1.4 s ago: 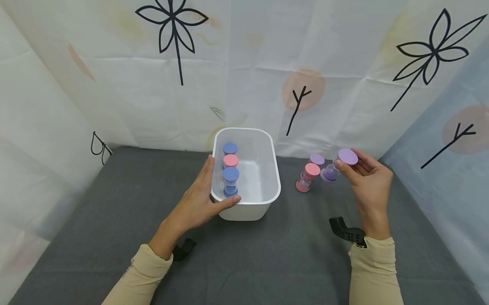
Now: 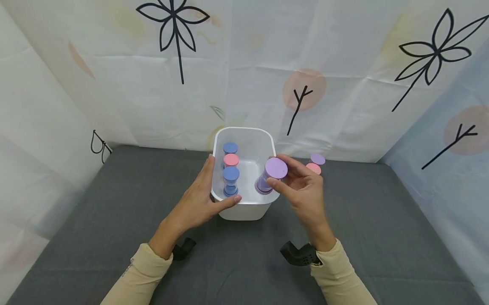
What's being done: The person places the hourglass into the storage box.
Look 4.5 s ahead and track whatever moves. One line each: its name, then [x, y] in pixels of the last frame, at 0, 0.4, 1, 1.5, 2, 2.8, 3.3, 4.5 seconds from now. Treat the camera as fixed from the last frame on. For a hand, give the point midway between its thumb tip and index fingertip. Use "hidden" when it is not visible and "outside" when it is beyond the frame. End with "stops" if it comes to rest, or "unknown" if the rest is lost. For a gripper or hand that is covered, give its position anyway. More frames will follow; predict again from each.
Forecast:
large purple hourglass: [270, 176] [262, 182] [250, 185] [236, 189] [232, 192] stops
right hand: [272, 170] [261, 174] [241, 181] [229, 188] [227, 193] [228, 191] [228, 184] [275, 166]

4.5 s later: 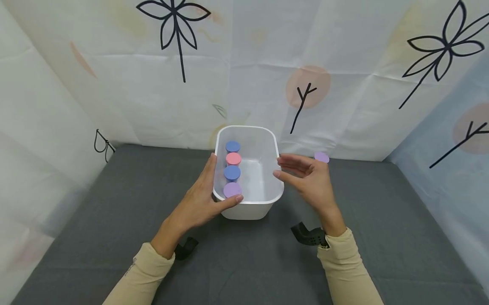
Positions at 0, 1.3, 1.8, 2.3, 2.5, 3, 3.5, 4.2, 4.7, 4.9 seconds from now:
pink hourglass: hidden [312, 177] [311, 177] [315, 166] [315, 163] [289, 162] [257, 172] [254, 182] [252, 184] [251, 185]
right hand: [278, 165] [318, 166] [314, 169] [318, 158] [318, 155] [295, 155] [252, 166] [249, 175] [248, 177] [247, 179]

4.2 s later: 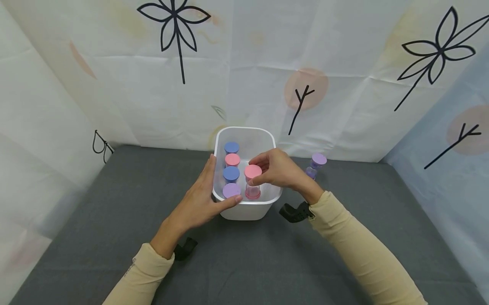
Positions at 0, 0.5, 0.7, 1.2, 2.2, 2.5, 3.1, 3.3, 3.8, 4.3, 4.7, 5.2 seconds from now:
right hand: [248, 176] [247, 178] [246, 179] [245, 182] [244, 179] [244, 172] [275, 158] [283, 159] [299, 158] [324, 152] [324, 156] [318, 159]

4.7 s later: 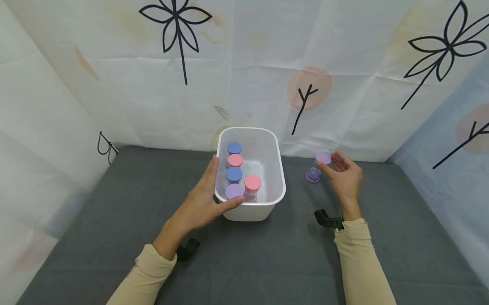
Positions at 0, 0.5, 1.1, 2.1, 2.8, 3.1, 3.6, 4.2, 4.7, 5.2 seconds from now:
small purple hourglass: [318, 168] [318, 168] [319, 169] [322, 160] [277, 140] [259, 146] [256, 149] [255, 153] [252, 156] [253, 156]
right hand: [328, 156] [321, 159] [320, 160] [326, 153] [283, 133] [262, 137] [255, 142] [249, 149] [246, 153] [247, 154]

